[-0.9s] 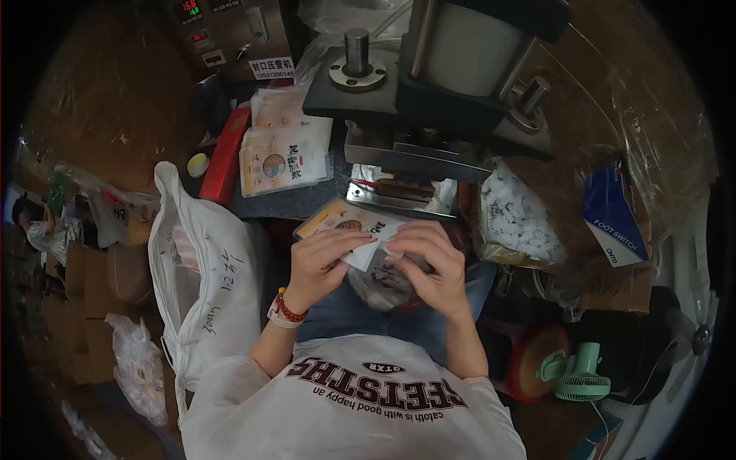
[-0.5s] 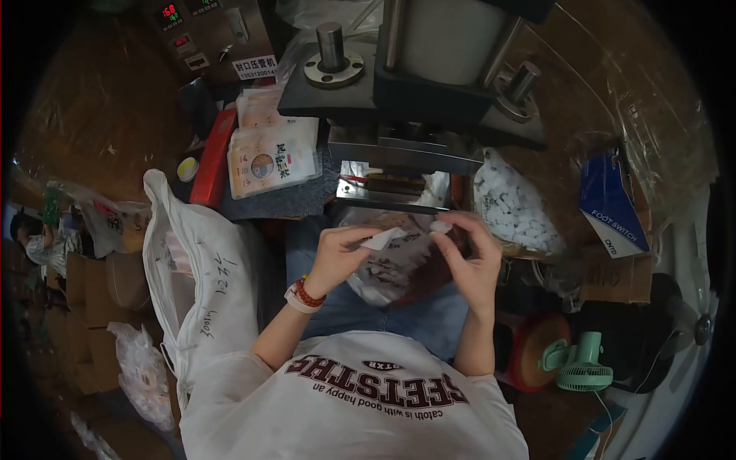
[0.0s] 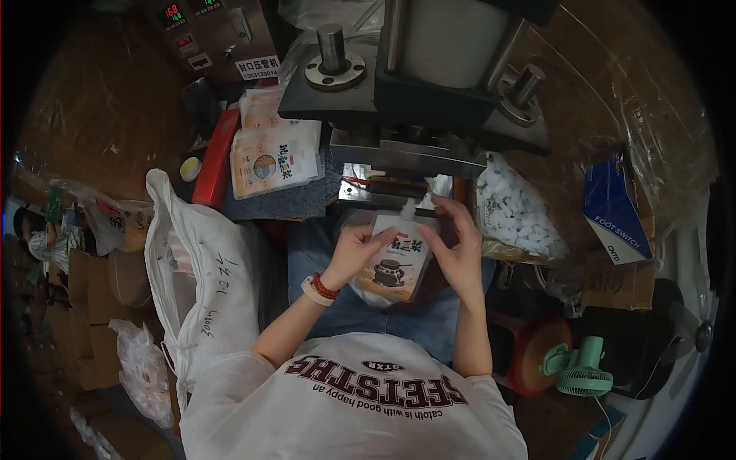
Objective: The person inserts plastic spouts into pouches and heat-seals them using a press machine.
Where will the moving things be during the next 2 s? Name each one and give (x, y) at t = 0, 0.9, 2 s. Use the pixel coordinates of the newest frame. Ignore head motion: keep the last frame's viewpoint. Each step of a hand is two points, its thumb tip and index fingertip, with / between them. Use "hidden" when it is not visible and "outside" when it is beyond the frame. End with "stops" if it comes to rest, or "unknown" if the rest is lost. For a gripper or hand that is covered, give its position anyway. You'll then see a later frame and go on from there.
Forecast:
printed pouch with dark pot picture: (394, 260) (390, 224) hidden
white and orange printed pouch: (276, 161) (276, 161) (270, 147)
left hand: (389, 234)/(393, 238) (296, 153)/(276, 138) (277, 128)/(258, 109)

